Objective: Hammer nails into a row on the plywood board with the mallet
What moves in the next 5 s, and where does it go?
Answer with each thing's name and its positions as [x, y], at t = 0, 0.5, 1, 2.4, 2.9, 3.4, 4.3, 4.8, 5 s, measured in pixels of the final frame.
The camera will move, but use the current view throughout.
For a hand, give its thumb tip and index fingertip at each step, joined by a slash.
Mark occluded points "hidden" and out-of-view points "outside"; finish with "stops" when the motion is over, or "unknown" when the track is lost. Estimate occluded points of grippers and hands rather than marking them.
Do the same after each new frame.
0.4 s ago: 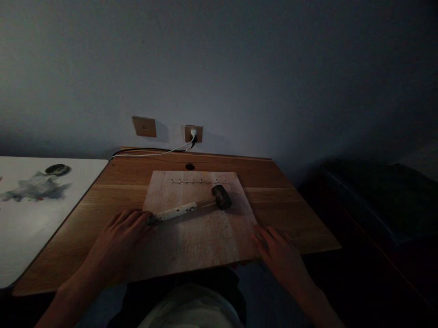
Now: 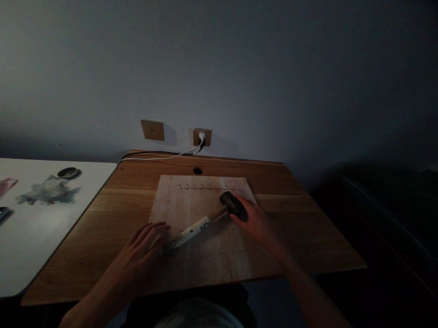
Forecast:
black mallet with white handle: [207, 221] [226, 224] stops
left hand: [164, 251]/[169, 244] [196, 269]/[195, 257] [181, 189]/[182, 183] [176, 185]/[179, 186] [180, 182]/[182, 183] [181, 178]/[185, 177] [180, 181]/[184, 183] [184, 184]/[189, 186] [186, 185]/[189, 187]
right hand: [233, 214]/[232, 196] [247, 209]/[244, 196] [232, 182]/[234, 186] [236, 184]/[235, 188] [229, 184]/[226, 185] [226, 181]/[223, 183] [226, 186]/[223, 189] [225, 186]/[221, 187] [220, 186]/[217, 188]

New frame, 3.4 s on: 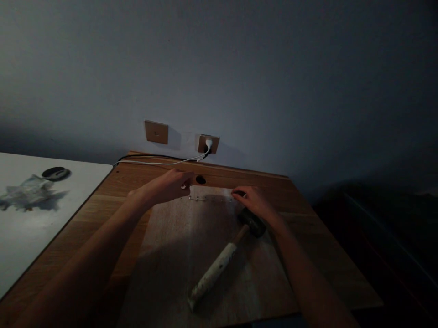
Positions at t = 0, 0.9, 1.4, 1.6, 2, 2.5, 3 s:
left hand: [185, 188]/[189, 187] [182, 191]/[187, 193] [187, 195]/[192, 197] [188, 195]/[192, 198] [186, 195]/[192, 200] [191, 195]/[193, 198] [196, 196]/[196, 198]
right hand: [233, 195]/[230, 196] [231, 200]/[229, 202] [231, 199]/[227, 200] [226, 199]/[222, 200] [223, 199]/[219, 201] [219, 199]/[212, 200] [216, 199]/[209, 201]

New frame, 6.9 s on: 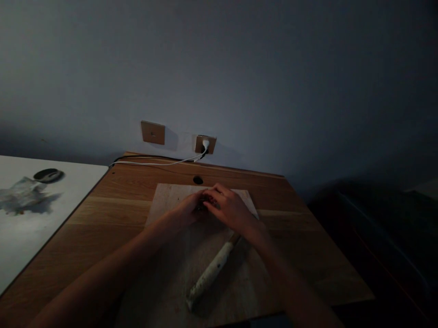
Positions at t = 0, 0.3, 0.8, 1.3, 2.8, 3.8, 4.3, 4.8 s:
plywood board: [203, 248] [203, 248] [203, 248] [207, 249] [146, 242] [206, 251] stops
black mallet with white handle: [227, 247] [227, 247] [227, 247] [227, 247] [227, 247] [227, 247] [254, 267] [275, 254]
bunch of small metal nails: [210, 208] [211, 208] [213, 224] [226, 225] stops
right hand: [208, 202]/[203, 198] [232, 207]/[227, 205] [262, 240]/[256, 232] [271, 254]/[270, 236] [214, 264]/[209, 248] [253, 269]/[246, 246] [253, 256]/[247, 259] [274, 241]/[261, 242]

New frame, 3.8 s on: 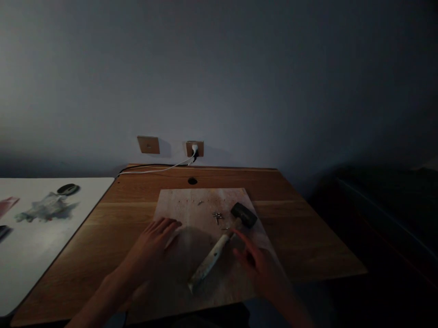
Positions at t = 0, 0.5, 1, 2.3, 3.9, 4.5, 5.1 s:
black mallet with white handle: [224, 239] [240, 247] [261, 236] [262, 220] hidden hidden [262, 220]
left hand: [175, 235]/[181, 228] [200, 209]/[206, 212] [228, 197]/[234, 196] [230, 200]/[236, 194] stops
right hand: [237, 248]/[233, 232] [234, 236]/[233, 241] [257, 225]/[249, 228] [253, 210]/[254, 202] unknown

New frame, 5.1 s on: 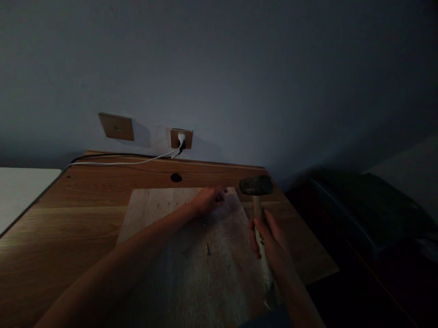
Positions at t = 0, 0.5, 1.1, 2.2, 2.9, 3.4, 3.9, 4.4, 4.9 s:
black mallet with white handle: [260, 233] [249, 239] [248, 235] [250, 237] [244, 236] [246, 236] [249, 236] stops
right hand: [252, 216]/[249, 221] [240, 219]/[238, 213] [241, 218]/[240, 210] [240, 218]/[239, 212] [239, 220]/[237, 213] [244, 218]/[239, 217] [245, 218]/[241, 221] [246, 220]/[241, 220] [248, 220]/[239, 219]

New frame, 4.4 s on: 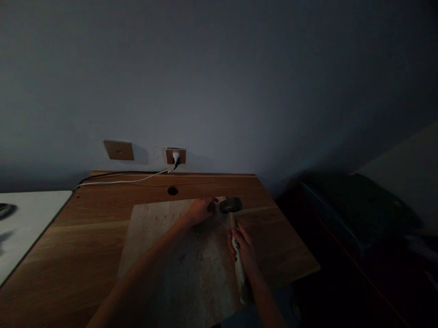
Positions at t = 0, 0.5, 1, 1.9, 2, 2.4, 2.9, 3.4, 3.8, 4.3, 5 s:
right hand: [232, 227]/[230, 227] [233, 227]/[227, 226] [231, 231]/[225, 227] [227, 233]/[222, 222] [227, 232]/[221, 221] [229, 232]/[225, 220] stops

